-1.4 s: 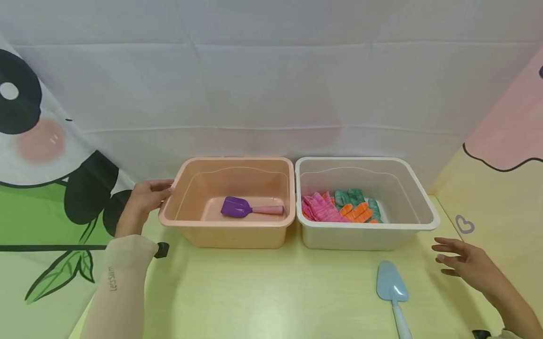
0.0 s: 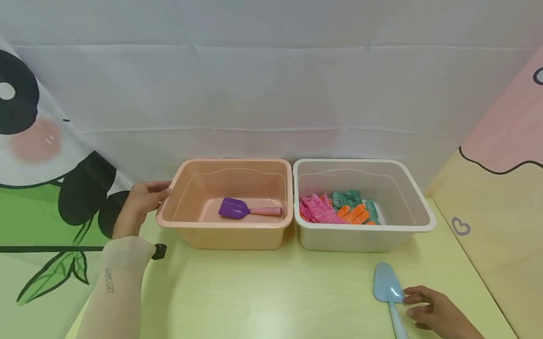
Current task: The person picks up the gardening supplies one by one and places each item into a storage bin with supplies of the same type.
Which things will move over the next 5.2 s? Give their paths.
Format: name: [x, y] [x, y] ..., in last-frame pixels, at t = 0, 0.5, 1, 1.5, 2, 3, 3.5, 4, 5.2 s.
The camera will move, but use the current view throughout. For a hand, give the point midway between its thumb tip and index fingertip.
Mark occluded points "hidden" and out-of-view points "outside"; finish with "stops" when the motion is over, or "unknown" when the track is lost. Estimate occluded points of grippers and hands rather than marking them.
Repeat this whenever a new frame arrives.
light blue trowel: [390, 298] [390, 298] [390, 298] [389, 298] [386, 299] [365, 285] [352, 281] [342, 279] [318, 270]
right hand: [397, 299] [387, 308] [388, 315] [388, 320] [389, 322] [364, 301] [351, 298] [342, 297] [321, 287]

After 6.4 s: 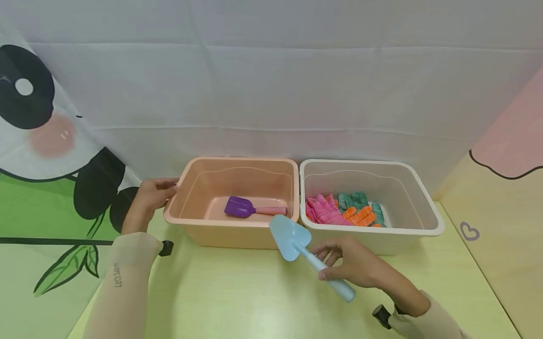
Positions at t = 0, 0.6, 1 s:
light blue trowel: [302, 250] [296, 227] [292, 218]
right hand: [305, 264] [298, 243] [296, 231]

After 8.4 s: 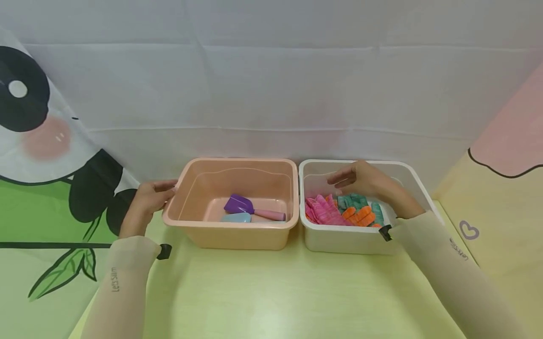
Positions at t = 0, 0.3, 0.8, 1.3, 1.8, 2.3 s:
right hand: [324, 188] [340, 191] [370, 199] [402, 204] [432, 209] [443, 219]

